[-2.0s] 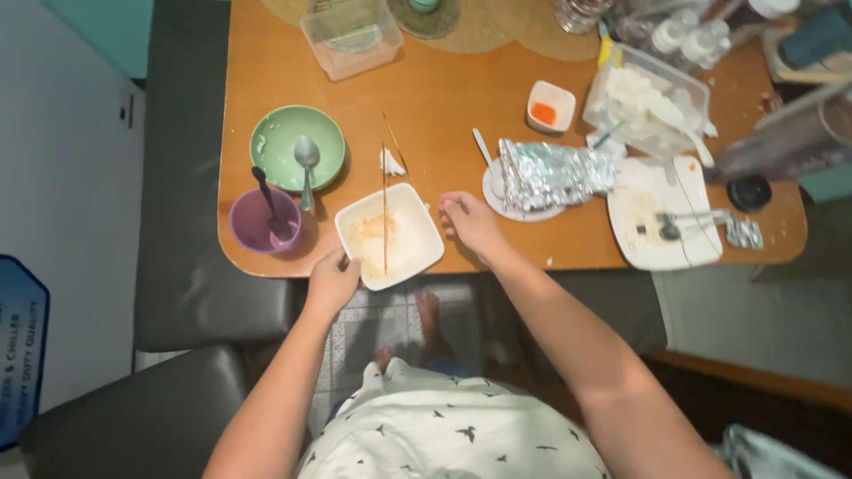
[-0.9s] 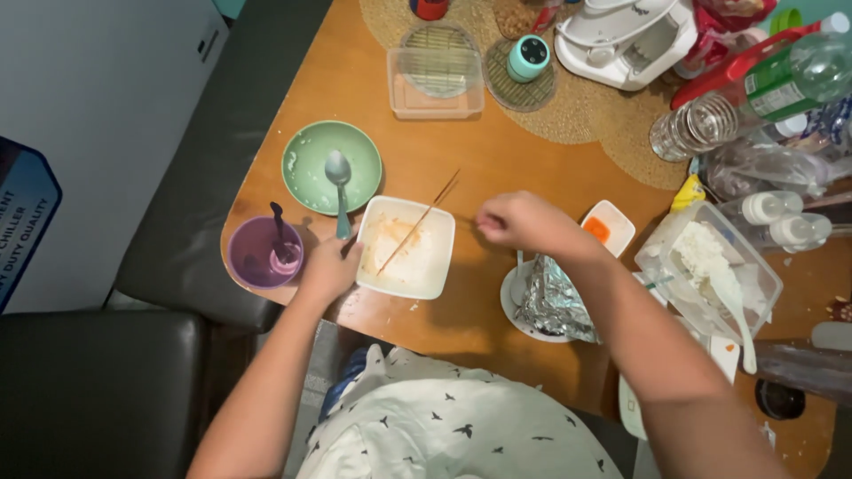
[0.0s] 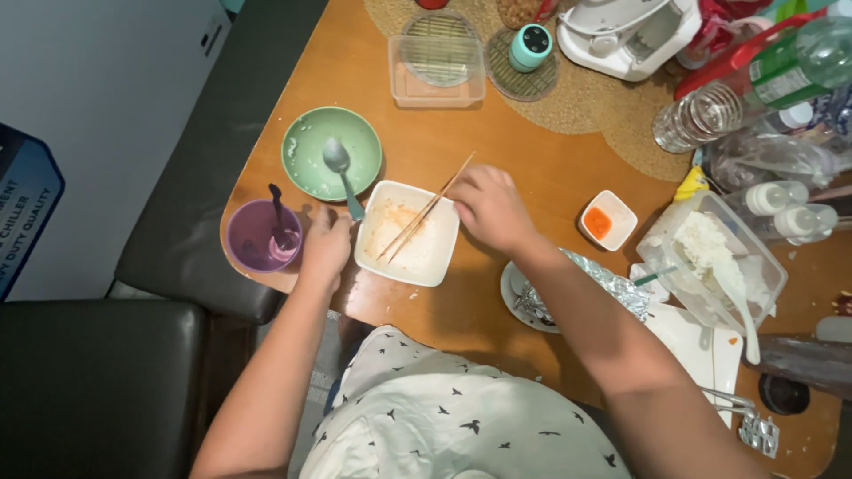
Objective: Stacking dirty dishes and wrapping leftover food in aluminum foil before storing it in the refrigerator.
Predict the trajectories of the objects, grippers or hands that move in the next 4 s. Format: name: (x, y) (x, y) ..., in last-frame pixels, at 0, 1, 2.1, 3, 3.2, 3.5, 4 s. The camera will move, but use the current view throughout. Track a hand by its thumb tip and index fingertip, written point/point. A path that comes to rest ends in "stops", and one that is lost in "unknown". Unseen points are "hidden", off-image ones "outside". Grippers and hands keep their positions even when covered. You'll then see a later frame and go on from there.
white square bowl: (407, 234) (432, 239) (495, 239) stops
wooden skewers: (427, 209) (427, 209) (528, 221) (512, 240) (500, 220) (494, 226) (505, 234)
green round bowl: (332, 154) (361, 165) (442, 210) (501, 232) stops
metal spoon with teal handle: (343, 174) (343, 174) (436, 235) (513, 250) stops
left hand: (347, 215)/(336, 198) (349, 208)/(331, 176) (397, 239)/(385, 200) (430, 235)/(430, 216) (494, 280)/(496, 277) (496, 283)/(496, 284) (475, 274)/(478, 266)
right hand: (457, 207)/(452, 201) (473, 238)/(467, 225) (567, 229)/(568, 224) (536, 272)/(535, 266) (512, 271)/(512, 267) (504, 283)/(501, 272) (505, 296)/(511, 262)

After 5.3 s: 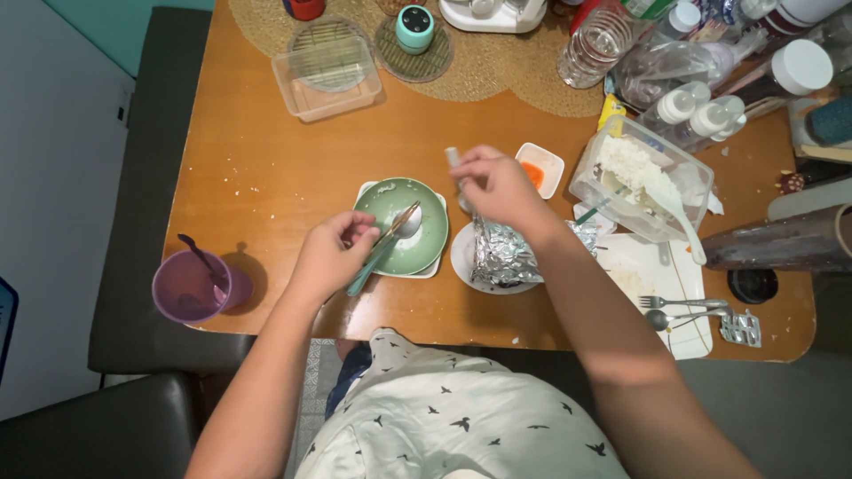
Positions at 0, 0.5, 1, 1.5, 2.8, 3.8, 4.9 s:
wooden skewers: (393, 228) (397, 222) (381, 227) (374, 226) (352, 218) (388, 230) (389, 213)
metal spoon with teal handle: (383, 250) (383, 250) (383, 250) (379, 240) hidden (378, 251) (403, 227)
white plastic spoon: (458, 178) (384, 245) (379, 241) (374, 241) (350, 240) (395, 227) (408, 220)
small square dish with orange sauce: (538, 172) (538, 172) (525, 170) (515, 167) (388, 254) (415, 228) (415, 228)
clear rice container with paddle: (640, 181) (640, 181) (640, 181) (640, 181) (640, 181) (640, 181) (677, 189)
left hand: (375, 234)/(372, 229) (374, 255)/(369, 245) (371, 283)/(348, 235) (340, 264)/(344, 248) (325, 259)/(326, 239) (376, 263)/(377, 228) (543, 247)/(541, 232)
right hand: (466, 183)/(451, 177) (414, 266)/(384, 253) (511, 203)/(523, 135) (509, 206)/(514, 132) (414, 288)/(363, 238) (451, 289)/(455, 246) (684, 218)/(667, 223)

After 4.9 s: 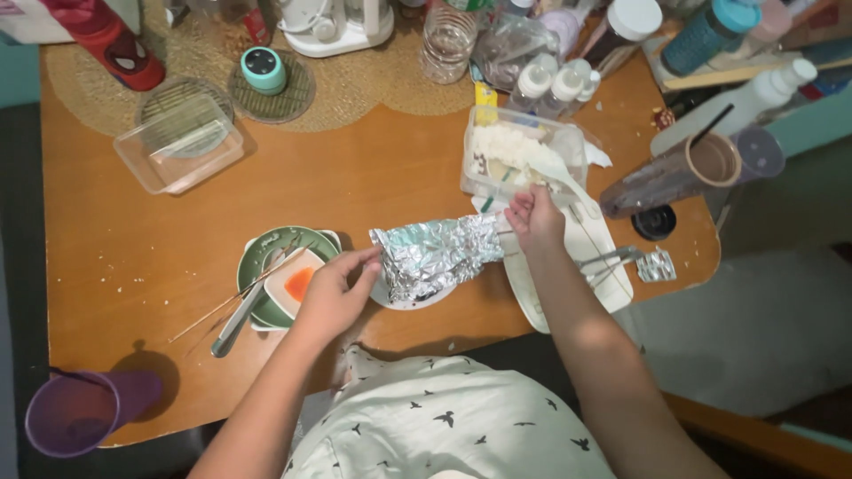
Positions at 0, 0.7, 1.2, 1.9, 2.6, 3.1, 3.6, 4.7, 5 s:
clear rice container with paddle: (524, 157) (336, 121) (339, 158) stops
cream round cup: hidden (479, 151) (479, 151) (505, 156) (455, 192) (406, 223) (378, 244) (343, 336) (370, 321)
dark green plastic spoon: (487, 204) (487, 204) (487, 204) (492, 173) (446, 220) (261, 244) (250, 263) stops
left hand: (377, 267)/(377, 250) (293, 261)/(289, 243) (315, 228)/(305, 209) (444, 240)/(444, 227) (426, 247)/(437, 259) (235, 299)/(233, 284) (216, 300)/(203, 286) (313, 328)/(328, 321) (319, 327)/(331, 316)
right hand: (535, 184)/(524, 192) (364, 152)/(361, 157) (348, 182)/(342, 189) (512, 171)/(509, 156) (476, 209)/(479, 190) (435, 238)/(435, 213) (412, 252)/(410, 230) (375, 335)/(373, 316) (398, 321)/(396, 304)

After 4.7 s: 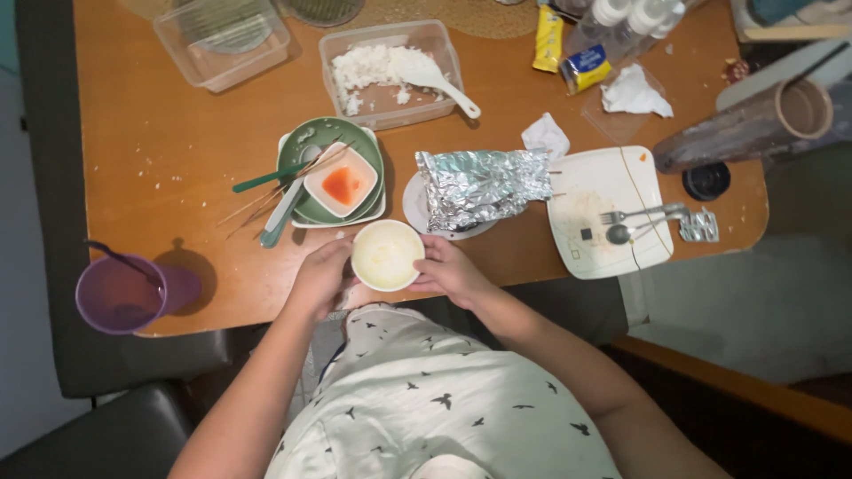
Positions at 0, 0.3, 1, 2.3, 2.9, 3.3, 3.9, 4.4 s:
cream round cup: (387, 255) (419, 238) stops
large white square plate: (608, 212) (608, 212) (613, 208) (601, 159) (361, 188) (308, 208) (164, 166) (123, 177)
metal fork and spoon: (640, 221) (640, 221) (640, 221) (640, 221) (409, 197) (369, 202) (447, 174) (398, 203)
left hand: (350, 246)/(365, 242) (357, 245)/(369, 237) (537, 245)/(539, 241) (546, 211)/(553, 203) (302, 276)/(317, 257) (259, 301)/(274, 283) (161, 290)/(173, 267) (112, 302)/(123, 272)
right hand: (415, 262)/(411, 243) (438, 251)/(435, 235) (666, 236)/(680, 225) (671, 227)/(677, 218) (444, 187)/(429, 157) (409, 213)/(413, 203) (468, 214)/(459, 210) (405, 221)/(392, 214)

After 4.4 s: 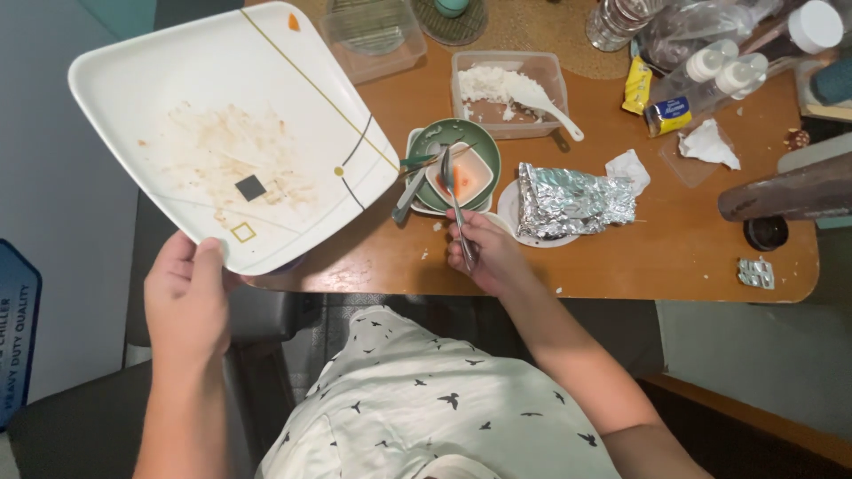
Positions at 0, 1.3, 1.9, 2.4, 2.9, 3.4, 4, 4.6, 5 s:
metal spoon with teal handle: (411, 193) (411, 193) (411, 193) (411, 193) (411, 193) (411, 193) (411, 193) (429, 167) (427, 173)
white plastic spoon: (415, 184) (415, 184) (415, 184) (415, 184) (415, 184) (415, 184) (415, 184) (433, 161) (434, 162)
dark green plastic spoon: (419, 160) (419, 160) (419, 160) (419, 160) (419, 160) (412, 155) (405, 150) (369, 129) (343, 114)
large white square plate: (236, 137) (474, 160) (441, 194) (271, 269) (291, 250) (318, 228) (327, 236) stops
metal fork and spoon: (455, 206) (576, 167) (547, 189) (413, 215) (357, 156) (314, 122) (340, 117) stops
purple plastic cup: hidden (285, 223) (315, 130) (315, 122) stops
left hand: (209, 242)/(219, 219) (315, 252)/(247, 178) (326, 174)/(272, 131) (177, 299)/(177, 271) (216, 265)/(218, 246) (243, 225)/(241, 218) (324, 154)/(319, 122) (400, 153)/(409, 143) (283, 106)/(284, 97)
right hand: (461, 224)/(449, 216) (569, 199)/(555, 190) (540, 225)/(525, 209) (427, 225)/(407, 232) (396, 182)/(379, 167) (343, 104)/(345, 107) (423, 138)/(413, 124) (403, 210)/(403, 196) (403, 212)/(400, 193)

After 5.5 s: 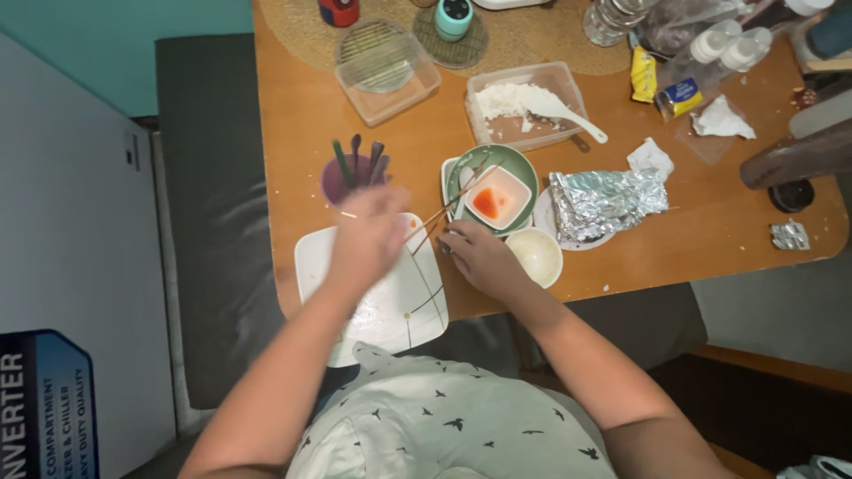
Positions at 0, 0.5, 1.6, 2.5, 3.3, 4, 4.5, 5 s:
white square bowl: (487, 196) (487, 196) (487, 196) (486, 190) (435, 270) (375, 294) stops
wooden skewers: (447, 204) (452, 186) (285, 201) (352, 244) (350, 245) (356, 247) (389, 240) (389, 240)
green round bowl: (493, 188) (493, 188) (493, 188) (491, 182) (433, 267) (379, 290) stops
metal spoon with teal handle: (458, 209) (465, 215) (379, 150) stops
white plastic spoon: (463, 193) (465, 205) (369, 160) stops
small square dish with orange sauce: (497, 198) (497, 198) (497, 198) (492, 194) (441, 275) (385, 298) (385, 298) (376, 289)
cream round cup: (532, 258) (532, 258) (532, 258) (532, 258) (532, 258) (532, 258) (521, 253) (446, 288)
left hand: (403, 224)/(404, 197) (411, 231)/(414, 224) (267, 260)/(272, 253) (311, 278)/(314, 271) (313, 277)/(314, 268) (316, 278)/(318, 269) (356, 280)/(356, 272) (347, 281)/(345, 278)
right hand: (455, 254)/(444, 236) (475, 243)/(471, 229) (374, 149)/(370, 122) (526, 206)/(523, 205) (476, 267)/(467, 259) (473, 273)/(493, 243) (499, 279)/(544, 222) (440, 330)/(456, 241)

